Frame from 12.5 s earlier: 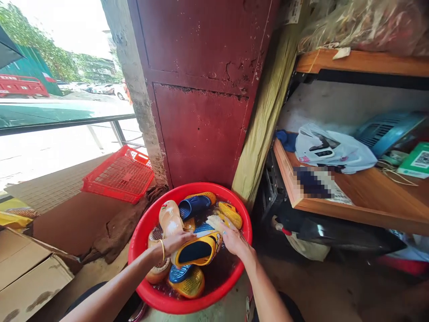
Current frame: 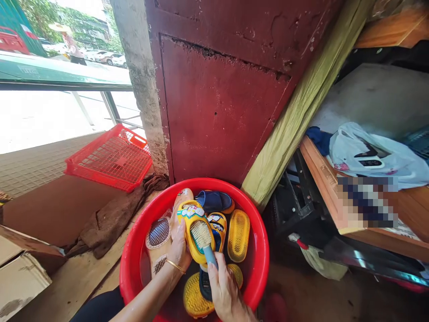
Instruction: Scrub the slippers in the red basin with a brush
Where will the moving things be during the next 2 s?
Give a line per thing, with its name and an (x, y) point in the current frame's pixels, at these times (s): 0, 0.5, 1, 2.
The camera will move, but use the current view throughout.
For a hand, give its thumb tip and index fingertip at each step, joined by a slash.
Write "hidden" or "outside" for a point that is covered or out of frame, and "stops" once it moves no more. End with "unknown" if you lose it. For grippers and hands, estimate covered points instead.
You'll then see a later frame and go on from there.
scrub brush with blue handle: hidden (206, 248) (254, 219) (241, 216)
yellow slipper with teal insole: (196, 231) (178, 215) (201, 243) (196, 272)
left hand: (185, 219)/(190, 214) (167, 211)/(175, 203) (200, 217)/(202, 218) (206, 255)/(209, 233)

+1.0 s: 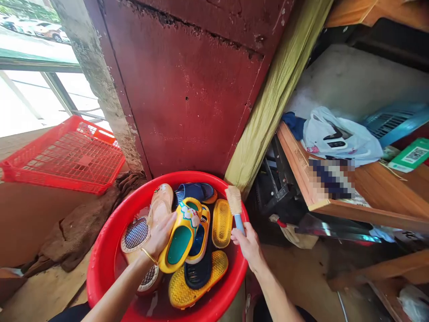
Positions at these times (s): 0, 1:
scrub brush with blue handle: (235, 206) (224, 204)
yellow slipper with teal insole: (181, 236) (179, 265)
left hand: (178, 211)/(182, 211) (189, 247)/(192, 225)
right hand: (234, 228)/(236, 230) (225, 226)/(230, 215)

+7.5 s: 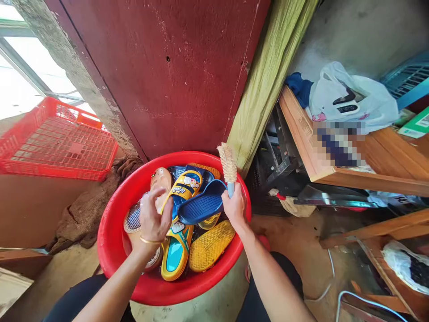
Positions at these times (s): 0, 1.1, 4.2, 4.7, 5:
scrub brush with blue handle: (229, 168) (212, 201) (183, 237) (190, 242) (202, 234)
yellow slipper with teal insole: (211, 247) (196, 238) hidden (180, 212) (184, 214)
dark blue slipper: (201, 205) (225, 212) stops
left hand: (172, 204)/(167, 197) (201, 234)/(202, 224) unknown
right hand: (227, 191)/(228, 186) (225, 229)/(220, 218) (196, 259)/(192, 243) (204, 260)/(199, 248) (216, 272)/(212, 253)

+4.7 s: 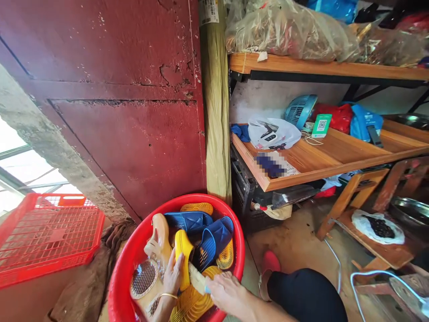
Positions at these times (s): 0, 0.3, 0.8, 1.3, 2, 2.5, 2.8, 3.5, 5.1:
scrub brush with blue handle: (198, 280) (206, 266) (188, 268) (195, 259) (204, 248) (207, 256) (209, 256) (201, 260) hidden
yellow slipper with teal insole: (183, 255) (187, 254) (192, 258) (200, 264) (200, 265) (200, 271) (200, 271) (191, 259) (194, 256)
left hand: (180, 257)/(177, 247) (189, 259)/(180, 246) (194, 277)/(190, 258) (201, 284)/(189, 261) (191, 272)/(191, 272) (176, 265)/(181, 258) (171, 260)/(170, 254) (193, 279)/(184, 260) (192, 281)/(174, 259)
right hand: (215, 291)/(208, 282) (227, 297)/(219, 281) (215, 276)/(205, 265) unknown

